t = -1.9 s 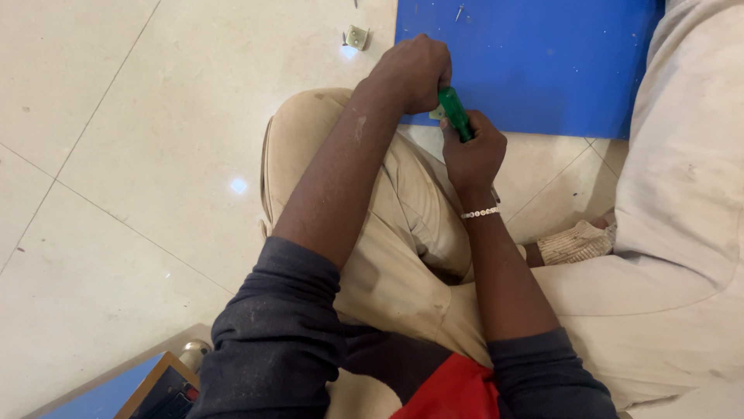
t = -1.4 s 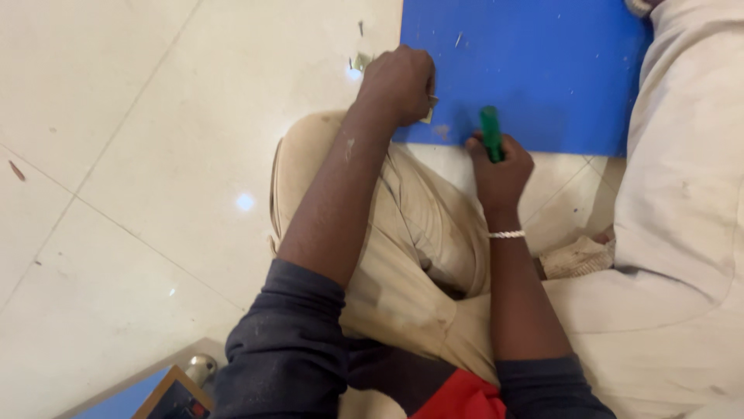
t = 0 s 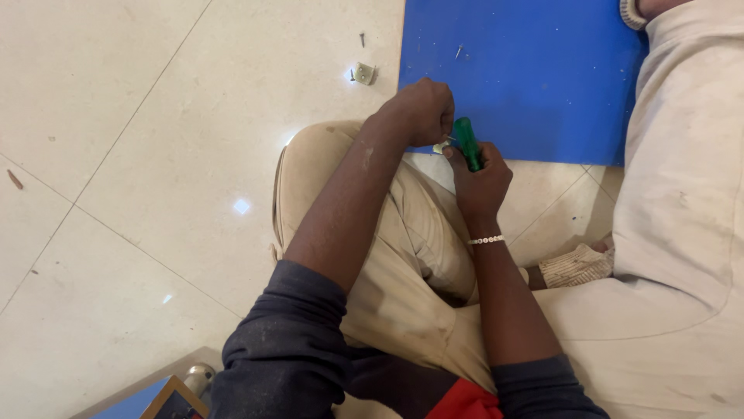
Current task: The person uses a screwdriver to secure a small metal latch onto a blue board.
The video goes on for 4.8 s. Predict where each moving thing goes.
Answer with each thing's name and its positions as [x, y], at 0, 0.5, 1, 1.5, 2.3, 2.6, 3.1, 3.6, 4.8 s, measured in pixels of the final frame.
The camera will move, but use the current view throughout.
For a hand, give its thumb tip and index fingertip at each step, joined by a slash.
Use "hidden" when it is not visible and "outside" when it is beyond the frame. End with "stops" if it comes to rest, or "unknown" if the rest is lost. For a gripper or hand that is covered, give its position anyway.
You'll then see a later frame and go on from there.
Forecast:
green-handled screwdriver: [468, 147] [469, 146] [467, 147] [466, 147] [470, 145] [497, 142] [459, 149] stops
left hand: [436, 132]/[441, 130] [437, 127]/[439, 129] [436, 127]/[440, 129] [437, 124]/[441, 127] [446, 135]/[453, 120] [435, 125]/[446, 111] [427, 125]/[435, 126] [428, 125]/[436, 125] [436, 119]/[440, 111]
right hand: [446, 148]/[465, 157] [450, 149]/[468, 154] [443, 154]/[467, 151] [445, 152]/[466, 153] [439, 157]/[466, 163] [461, 153]/[475, 144] [439, 159]/[446, 153] stops

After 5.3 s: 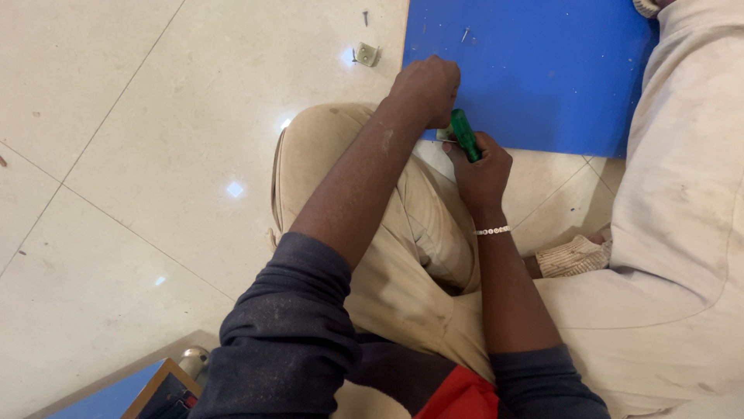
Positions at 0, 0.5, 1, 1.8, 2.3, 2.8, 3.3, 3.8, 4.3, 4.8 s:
green-handled screwdriver: [465, 137] [471, 137] [476, 133] [473, 135] [476, 127] [473, 127] [472, 129] [473, 127] [478, 128] [482, 128]
small metal latch plate: [445, 134] [451, 134] [454, 131] [452, 136] [450, 131] [449, 127] [446, 129] [447, 129] [446, 128] [468, 94]
left hand: [440, 108]/[444, 101] [437, 114]/[445, 105] [437, 119]/[451, 115] [431, 138]/[441, 118] [455, 127]/[462, 93] [447, 109]/[454, 103] [443, 112]/[452, 106] [441, 110]/[453, 102] [433, 79]/[449, 75] [468, 63]/[467, 61]
right hand: [447, 145]/[455, 138] [440, 149]/[465, 139] [448, 143]/[467, 129] [455, 142]/[466, 131] [458, 126]/[472, 123] [453, 129]/[471, 118] [450, 132]/[470, 120] [450, 130]/[471, 119] [462, 136]/[469, 129] [464, 137]/[468, 134]

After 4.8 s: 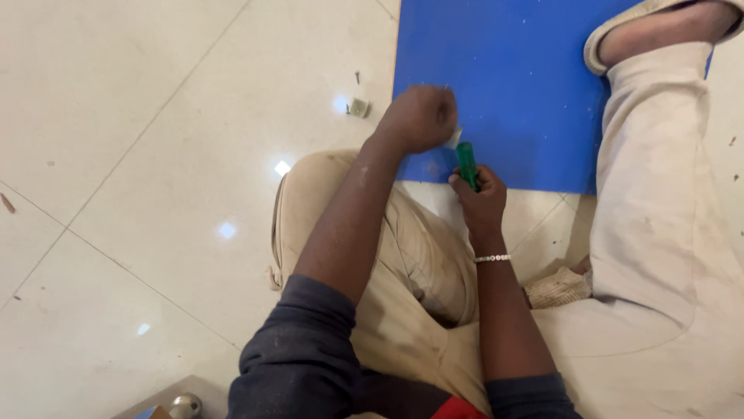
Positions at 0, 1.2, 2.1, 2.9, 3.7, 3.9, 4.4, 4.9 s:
green-handled screwdriver: [467, 168] [441, 67] [430, 92] [522, 134] [481, 141] [500, 128] [514, 151] [539, 139]
blue board: [511, 87] [511, 87] outside outside outside outside outside outside
left hand: [451, 112]/[450, 111] [366, 32]/[371, 21] [396, 32]/[398, 7] [404, 22]/[412, 8] outside outside outside outside
right hand: [452, 176]/[455, 173] [427, 68]/[427, 75] [398, 117]/[438, 96] [500, 178]/[534, 136] [458, 114]/[506, 72] [467, 121]/[511, 84] [504, 149]/[516, 112] [530, 139]/[534, 115]

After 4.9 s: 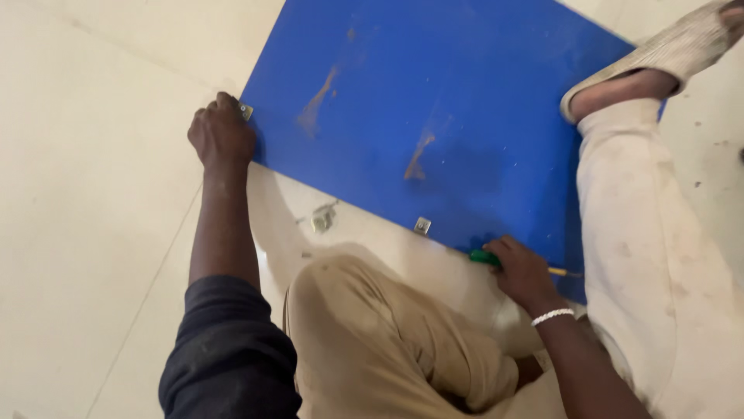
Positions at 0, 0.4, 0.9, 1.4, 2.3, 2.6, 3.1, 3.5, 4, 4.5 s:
green-handled screwdriver: [502, 262] [495, 244] [490, 217] [459, 279] hidden hidden [639, 283] outside [510, 244] [499, 256]
blue board: [448, 116] [416, 135] [404, 230] stops
left hand: [232, 115]/[231, 106] [221, 158]/[222, 148] [436, 300]/[428, 261] outside outside outside [498, 354]/[503, 370] [411, 257]/[420, 260] [457, 269]/[474, 250] [468, 271]/[473, 265]
right hand: [495, 264]/[487, 244] [495, 252]/[491, 236] [467, 226]/[474, 221] [448, 271]/[444, 267] [593, 298]/[588, 293] [579, 296]/[570, 291] [613, 290]/[594, 285] outside [562, 207]/[522, 225] [537, 217]/[511, 247]

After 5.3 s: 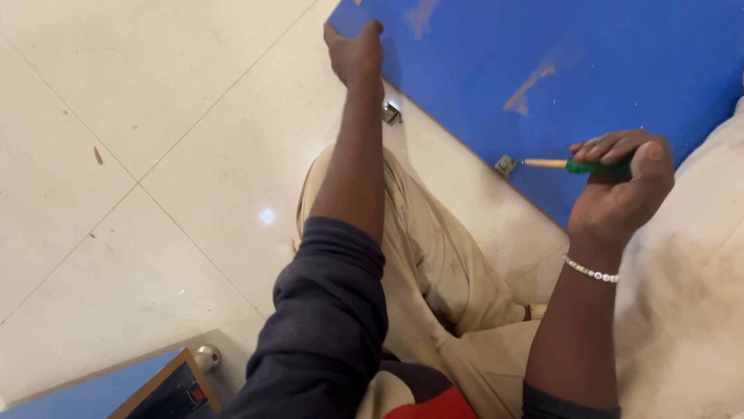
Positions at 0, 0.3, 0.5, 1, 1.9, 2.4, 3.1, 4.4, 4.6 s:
green-handled screwdriver: [585, 166] [564, 162] [551, 172] [583, 174] [581, 180] [578, 174] [567, 185] [578, 178] [574, 181]
left hand: [377, 25]/[328, 21] [477, 70]/[458, 35] [549, 137]/[565, 138] [522, 180]/[534, 184] [527, 186]/[531, 184] [529, 191]/[537, 185] [525, 200]/[523, 185] [527, 201]/[527, 178] [527, 204]/[526, 177]
right hand: [653, 147]/[612, 170] [632, 132]/[595, 161] [612, 142]/[578, 178] [655, 148]/[613, 185] [671, 164]/[614, 188] [654, 156]/[602, 169] [639, 165]/[596, 196] [650, 157]/[605, 174] [646, 170]/[604, 175]

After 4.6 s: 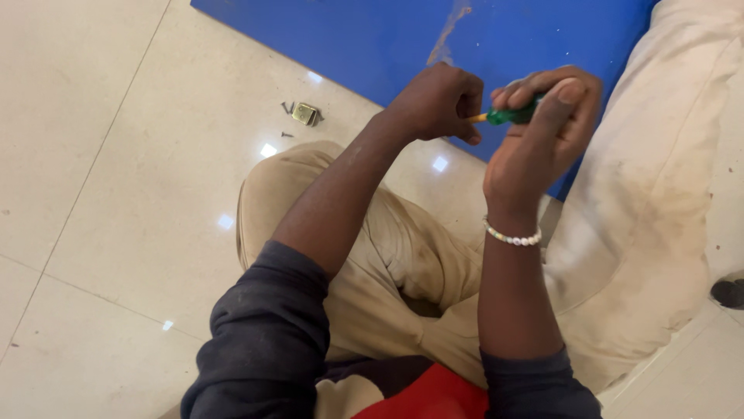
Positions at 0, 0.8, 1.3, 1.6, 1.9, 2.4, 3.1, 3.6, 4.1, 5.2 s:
green-handled screwdriver: [506, 115] [513, 112] [531, 95] [525, 97] [514, 96] [498, 110] [489, 94] [486, 71] [475, 83] [483, 81]
left hand: [474, 143]/[468, 113] [593, 104]/[591, 83] [575, 96]/[581, 44] [572, 122]/[569, 112] [571, 103]/[549, 89] [550, 104]/[537, 70] [539, 95]/[527, 81] [534, 83]/outside [522, 67]/[503, 65] [519, 66]/[511, 46]
right hand: [576, 88]/[537, 100] [564, 79]/[538, 93] [546, 68]/[527, 81] [563, 79]/[532, 88] [533, 74]/[516, 87] [517, 82]/[498, 99] [505, 71]/[492, 91] [515, 51]/[489, 72] [494, 54]/[499, 91] [486, 55]/[479, 81]

